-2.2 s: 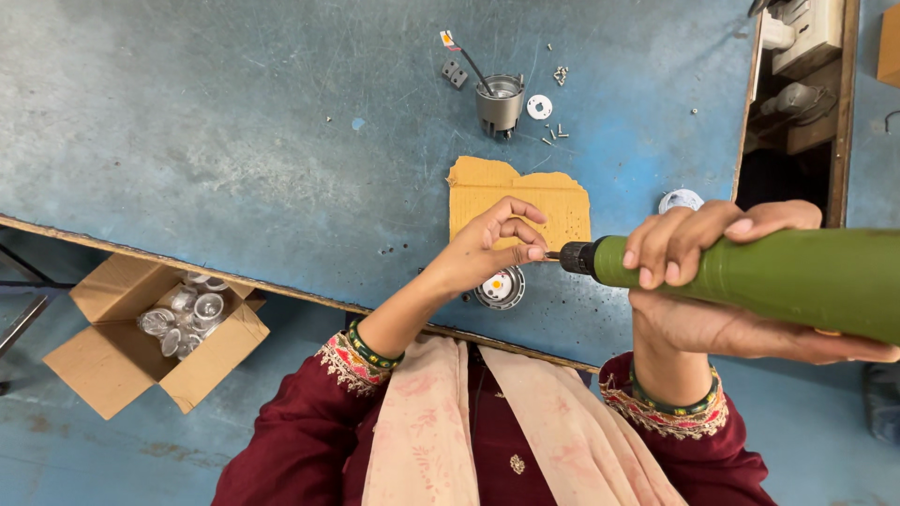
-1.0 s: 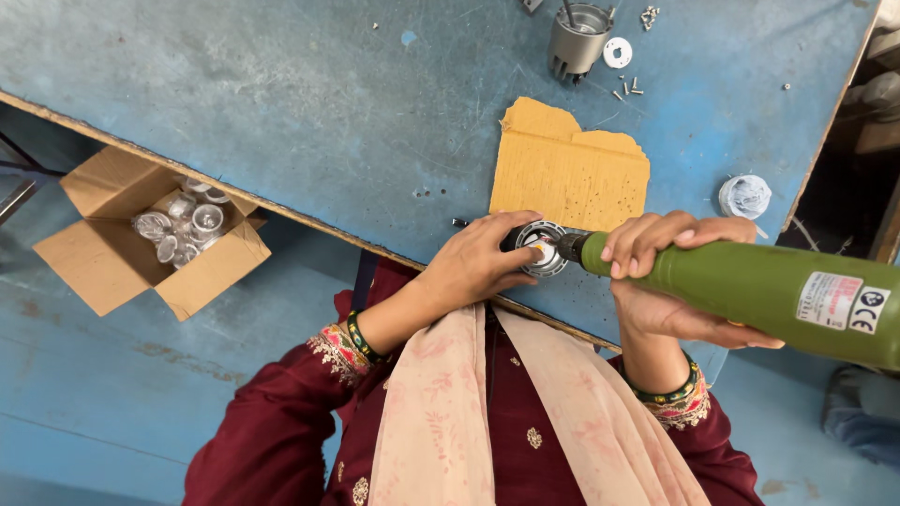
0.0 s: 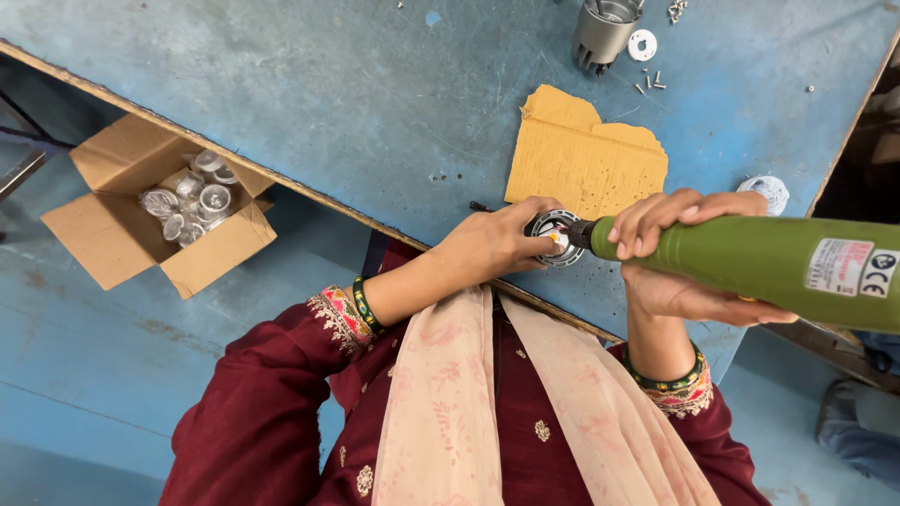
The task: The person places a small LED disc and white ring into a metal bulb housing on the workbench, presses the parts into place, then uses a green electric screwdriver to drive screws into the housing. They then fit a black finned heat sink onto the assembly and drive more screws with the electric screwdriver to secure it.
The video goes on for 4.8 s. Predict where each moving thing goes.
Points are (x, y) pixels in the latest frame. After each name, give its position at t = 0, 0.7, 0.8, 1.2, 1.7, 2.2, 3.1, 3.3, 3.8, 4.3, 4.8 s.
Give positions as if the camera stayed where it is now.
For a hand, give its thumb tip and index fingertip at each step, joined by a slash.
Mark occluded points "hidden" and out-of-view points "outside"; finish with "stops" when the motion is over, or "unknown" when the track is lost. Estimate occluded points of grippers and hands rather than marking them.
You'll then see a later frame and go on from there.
green electric screwdriver: (745, 259) (746, 267) (743, 264) (741, 267) (737, 255) (738, 237) (750, 246) (763, 280) (764, 321) (756, 321) (753, 268)
metal LED housing with black fins: (553, 238) (551, 240) (551, 241) (554, 240) (556, 240) (558, 241) (552, 237) (553, 239) (577, 263) stops
left hand: (535, 268)/(555, 249) (536, 267)/(540, 237) (535, 267)/(538, 238) (534, 267)/(539, 238) (536, 267)/(546, 237) (536, 267)/(547, 244) (529, 269)/(557, 203) (524, 262)/(577, 205) (573, 303)/(579, 230) stops
right hand: (794, 334)/(696, 217) (812, 355)/(715, 226) (801, 347)/(709, 222) (813, 350)/(709, 229) (802, 334)/(698, 215) (792, 309)/(672, 204) (814, 317)/(700, 210) (849, 365)/(724, 244) (846, 427)/(733, 284) (859, 430)/(741, 291) (896, 343)/(741, 248)

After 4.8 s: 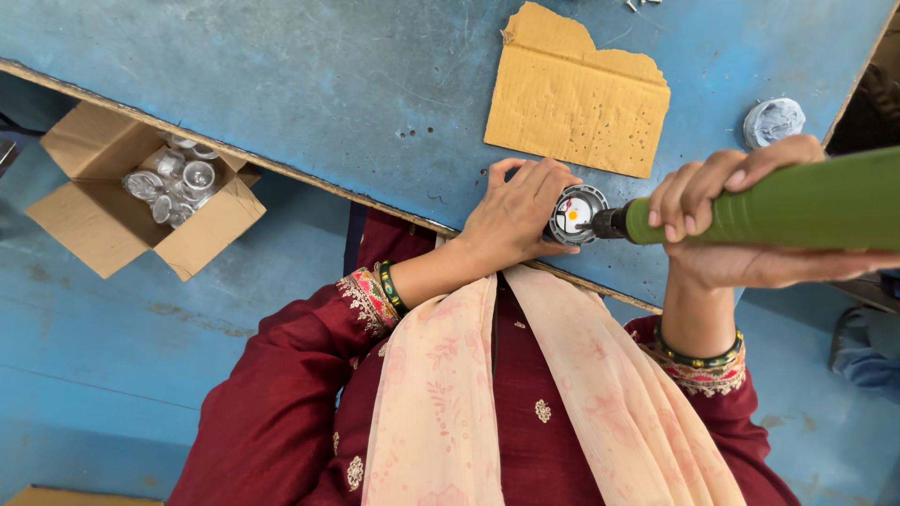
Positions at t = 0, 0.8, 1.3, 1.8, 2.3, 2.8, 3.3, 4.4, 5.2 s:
green electric screwdriver: (759, 208) (752, 251) (783, 257) outside stops
metal LED housing with black fins: (575, 215) (580, 212) (570, 209) (561, 215) (554, 247) (537, 193) (539, 210) (536, 211) (531, 225)
left hand: (572, 252)/(575, 182) (574, 241)/(581, 180) (557, 257)/(567, 176) (515, 245)/(525, 179) (489, 247)/(496, 236) (525, 216)/(522, 162) (530, 207)/(526, 187) (532, 199)/(524, 184) (522, 212)/(520, 202)
right hand: outside/(748, 186) (830, 334)/(718, 211) (835, 340)/(734, 209) (552, 267)/(627, 191) (513, 269)/(569, 214) (520, 228)/(581, 177) (552, 206)/(558, 173) (548, 198)/(555, 182) (547, 213)/(551, 196)

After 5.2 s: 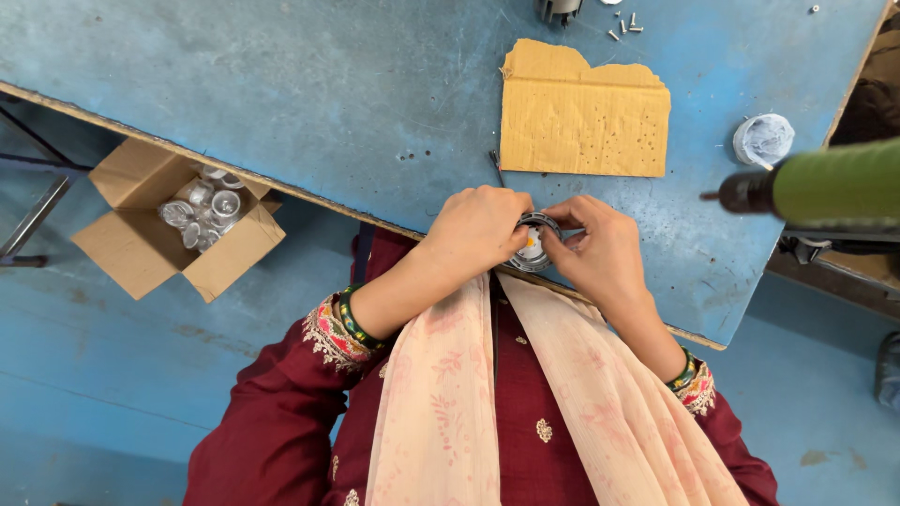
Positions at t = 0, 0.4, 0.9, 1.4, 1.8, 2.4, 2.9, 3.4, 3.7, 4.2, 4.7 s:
metal LED housing with black fins: (532, 242) (535, 243) (536, 242) (537, 244) (539, 246) (534, 271) (537, 308) (534, 281) (521, 258) (515, 249) (521, 243)
left hand: (522, 230)/(521, 220) (528, 232)/(521, 212) (527, 227)/(524, 209) (518, 229)/(524, 212) (530, 225)/(526, 215) (497, 255)/(521, 237) (497, 283)/(502, 274) (489, 262)/(503, 240) (483, 263)/(492, 216) (499, 288)/(502, 258) (491, 271)/(481, 212)
right hand: (547, 230)/(549, 213) (546, 229)/(553, 216) (550, 229)/(550, 209) (549, 233)/(549, 211) (554, 234)/(550, 210) (497, 284)/(539, 233) (492, 332)/(535, 269) (494, 311)/(540, 236) (489, 284)/(527, 218) (493, 277)/(521, 213) (496, 274)/(530, 205)

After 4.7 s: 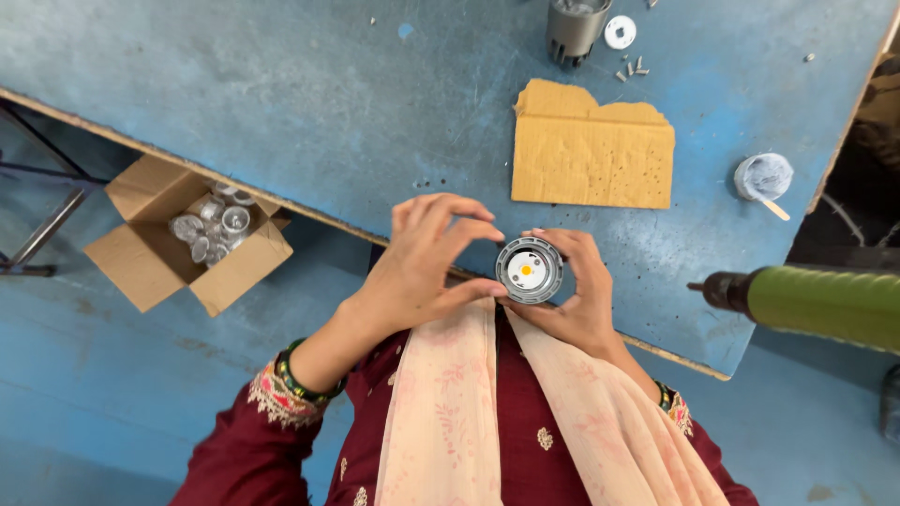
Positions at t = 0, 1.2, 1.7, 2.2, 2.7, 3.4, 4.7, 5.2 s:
metal LED housing with black fins: (529, 268) (571, 205) (561, 147) (551, 171) stops
left hand: (500, 295)/(491, 238) (544, 200)/(549, 171) (512, 152)/(524, 156) (517, 192)/(522, 199) (489, 208)/(481, 216) (519, 25)/(516, 3) (541, 186)/(545, 174) (542, 187)/(549, 178)
right hand: (503, 298)/(538, 232) (610, 175)/(560, 176) (547, 190)/(592, 124) (532, 198)/(568, 140) (530, 191)/(567, 140) (525, 194)/(564, 138) stops

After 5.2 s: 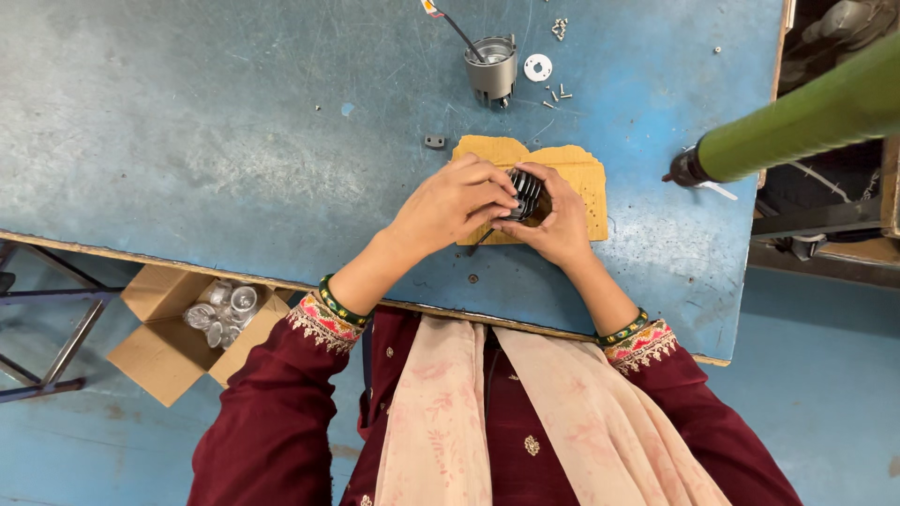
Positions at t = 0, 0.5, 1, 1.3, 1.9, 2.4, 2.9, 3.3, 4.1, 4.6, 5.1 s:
metal LED housing with black fins: (522, 194) (517, 194) (523, 192) (522, 194) (515, 214) (515, 214) (518, 213) stops
small grey two-hole clamp: hidden hidden hidden (517, 206) (509, 230) (510, 229) (515, 229) stops
left hand: (505, 214)/(509, 204) (503, 240)/(518, 199) (514, 228)/(521, 202) (516, 228)/(514, 201) (503, 244)/(502, 193) (511, 245)/(521, 202) (516, 243)/(521, 209) stops
right hand: (495, 224)/(519, 167) (500, 227)/(522, 165) (507, 230)/(528, 163) (530, 201)/(526, 166) (517, 231)/(511, 189) (556, 165)/(560, 122) (549, 99)/(557, 100) (545, 233)/(547, 227) (535, 235)/(548, 210) (559, 93)/(559, 76) (552, 105)/(554, 105)

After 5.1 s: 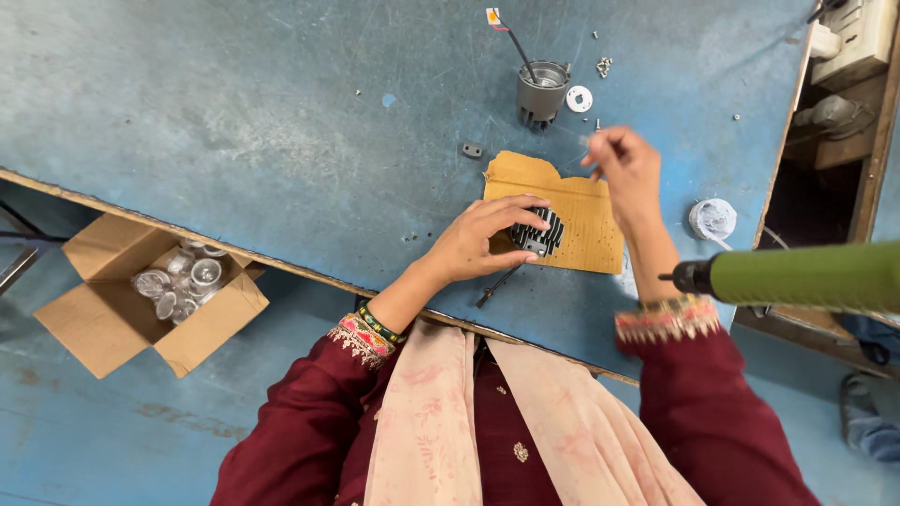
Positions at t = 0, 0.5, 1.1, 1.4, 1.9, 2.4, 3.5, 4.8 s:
green electric screwdriver: (797, 275) (797, 275) (797, 275) (797, 275) (724, 304) (696, 290) (667, 294) (716, 248)
small grey two-hole clamp: (534, 247) (534, 246) (535, 247) (533, 245) (539, 247) (544, 246) (548, 247) (559, 237)
small silver screw: (584, 142) (535, 248) hidden hidden hidden hidden hidden hidden
left hand: (531, 261)/(541, 226) (531, 259)/(540, 222) (530, 261)/(541, 221) (528, 260)/(539, 222) (538, 257)/(545, 220) (542, 259)/(549, 222) (547, 262)/(553, 224) (561, 253)/(555, 204)
right hand: (579, 136)/(580, 136) (542, 255)/(545, 245) (627, 217)/(627, 210) outside/(896, 213) (863, 427)/(799, 245) (847, 406)/(778, 258) (803, 426)/(741, 274) (880, 322)/(798, 202)

